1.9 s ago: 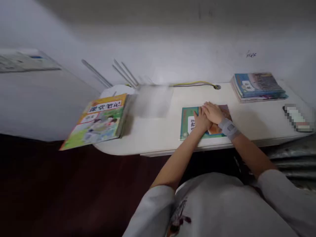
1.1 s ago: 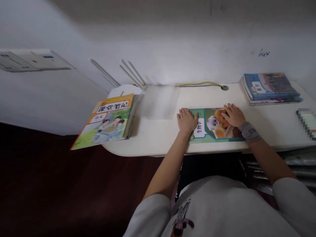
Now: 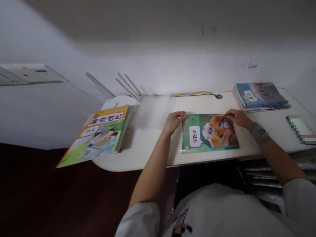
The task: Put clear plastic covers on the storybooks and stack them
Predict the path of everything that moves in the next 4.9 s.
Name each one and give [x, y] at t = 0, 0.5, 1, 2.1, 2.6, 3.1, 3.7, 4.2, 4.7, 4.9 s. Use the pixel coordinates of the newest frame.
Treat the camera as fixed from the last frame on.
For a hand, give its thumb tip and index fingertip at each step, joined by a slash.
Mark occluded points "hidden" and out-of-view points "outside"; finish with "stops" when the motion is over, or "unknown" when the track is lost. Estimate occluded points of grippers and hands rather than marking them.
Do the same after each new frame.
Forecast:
green biology textbook with monkeys: [209, 132] [210, 133] [209, 136] [209, 133] [210, 132] [210, 133] [224, 112] [258, 93] [256, 92] [260, 91]
left hand: [190, 117]/[187, 117] [189, 117]/[185, 123] [205, 120]/[208, 116] [189, 112]/[187, 118] [186, 133]/[182, 137] [188, 135]/[188, 135] [205, 120]/[201, 118] unknown
right hand: [228, 116]/[226, 116] [226, 111]/[230, 119] [210, 121]/[208, 117] [218, 123]/[218, 115] [218, 123]/[218, 115] [218, 123]/[217, 115] [252, 123]/[251, 115] [280, 95]/[281, 91] [275, 97]/[273, 99] [266, 93]/[265, 90]

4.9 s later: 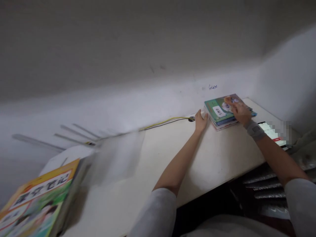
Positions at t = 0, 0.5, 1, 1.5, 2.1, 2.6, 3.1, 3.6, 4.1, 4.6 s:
yellow Chinese class notes book: [39, 203] [39, 203] [39, 203] [39, 203] [39, 203] outside outside [115, 225] [126, 212] [124, 216]
clear plastic book cover: [118, 158] [120, 158] [121, 165] [157, 161] [180, 166] [174, 167] [179, 167] stops
left hand: [206, 115]/[203, 110] [137, 164]/[133, 162] [118, 169]/[122, 170] [157, 170]/[157, 155] [137, 198]/[136, 191] [71, 204]/[50, 207] unknown
right hand: [233, 108]/[232, 105] [193, 150]/[191, 142] [194, 148]/[193, 140] unknown

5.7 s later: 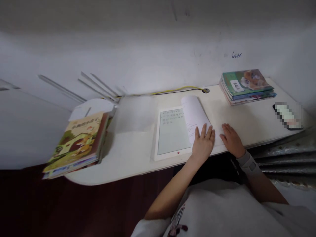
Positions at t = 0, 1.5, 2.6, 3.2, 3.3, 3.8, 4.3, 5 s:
yellow Chinese class notes book: [187, 128] [193, 131] [192, 129] [194, 129] [193, 129] [194, 129] [194, 129] [196, 127]
clear plastic book cover: [188, 130] [188, 130] [192, 130] [193, 130] [193, 130] [194, 130] [194, 130] [196, 128]
left hand: [213, 139]/[215, 131] [207, 119]/[204, 112] [203, 129]/[199, 114] [211, 127]/[203, 115] [211, 131]/[202, 117] [213, 136]/[204, 120] [211, 138]/[204, 122] [197, 102]/[196, 105]

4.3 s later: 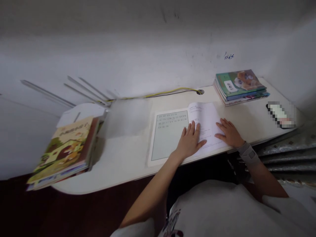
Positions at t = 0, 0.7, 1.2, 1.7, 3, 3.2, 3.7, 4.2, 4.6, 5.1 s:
yellow Chinese class notes book: [188, 132] [190, 130] [189, 130] [191, 130] [193, 130] [193, 130] [195, 130] [194, 132] [193, 132] [207, 127]
clear plastic book cover: [188, 132] [190, 131] [189, 130] [191, 131] [192, 131] [192, 131] [194, 130] [194, 132] [192, 133] [189, 128]
left hand: [205, 140]/[198, 123] [191, 104]/[190, 107] [191, 107]/[190, 108] [192, 106]/[192, 107] [206, 142]/[199, 127] [207, 142]/[200, 127] [151, 143]/[150, 143] [150, 141]/[152, 133] [156, 137]/[154, 141] [178, 112]/[178, 116]
right hand: [215, 135]/[216, 124] [214, 136]/[216, 124] [214, 136]/[216, 124] [213, 138]/[215, 125] [216, 136]/[217, 124] [213, 135]/[213, 124] [201, 144]/[197, 134] [199, 144]/[197, 134] [199, 145]/[196, 135] [210, 109]/[203, 107]

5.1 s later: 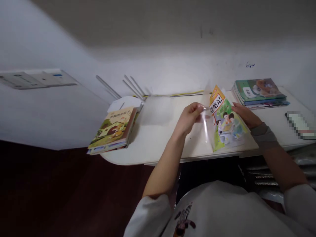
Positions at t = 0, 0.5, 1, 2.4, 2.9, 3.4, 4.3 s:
yellow Chinese class notes book: [226, 123] [220, 128] [221, 128] [215, 126] [212, 128] stops
clear plastic book cover: [210, 122] [198, 128] [197, 129] [207, 129] [206, 130] [207, 130] [209, 130]
left hand: [205, 106]/[203, 110] [191, 129]/[190, 121] [208, 133]/[200, 124] [185, 135]/[180, 124] [185, 136]/[180, 124] [186, 137]/[185, 127] [185, 119]/[185, 118]
right hand: [230, 108]/[224, 106] [231, 126]/[231, 118] [233, 124]/[234, 120] [193, 131]/[192, 121] [187, 131]/[185, 124] [194, 114]/[194, 105] [193, 116]/[193, 111]

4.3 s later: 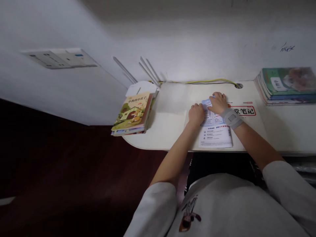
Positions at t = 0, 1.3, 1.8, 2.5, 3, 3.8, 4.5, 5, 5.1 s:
yellow Chinese class notes book: [230, 123] [226, 124] [225, 123] [225, 124] [229, 122] [244, 124] stops
clear plastic book cover: [225, 123] [223, 124] [223, 124] [224, 124] [230, 122] [246, 124] [245, 121] stops
left hand: [201, 109]/[201, 108] [223, 144]/[228, 135] [217, 144]/[223, 136] [191, 128]/[181, 119] [204, 118]/[207, 116] [228, 112]/[226, 103] [234, 93]/[232, 96] [229, 104]/[228, 105] [229, 105]/[228, 103]
right hand: [209, 107]/[210, 101] [215, 110]/[213, 100] [213, 112]/[212, 102] [206, 125]/[212, 113] [221, 144]/[220, 130] [266, 128]/[275, 117] [278, 113]/[279, 110] [279, 112]/[280, 110] [277, 113]/[276, 110]

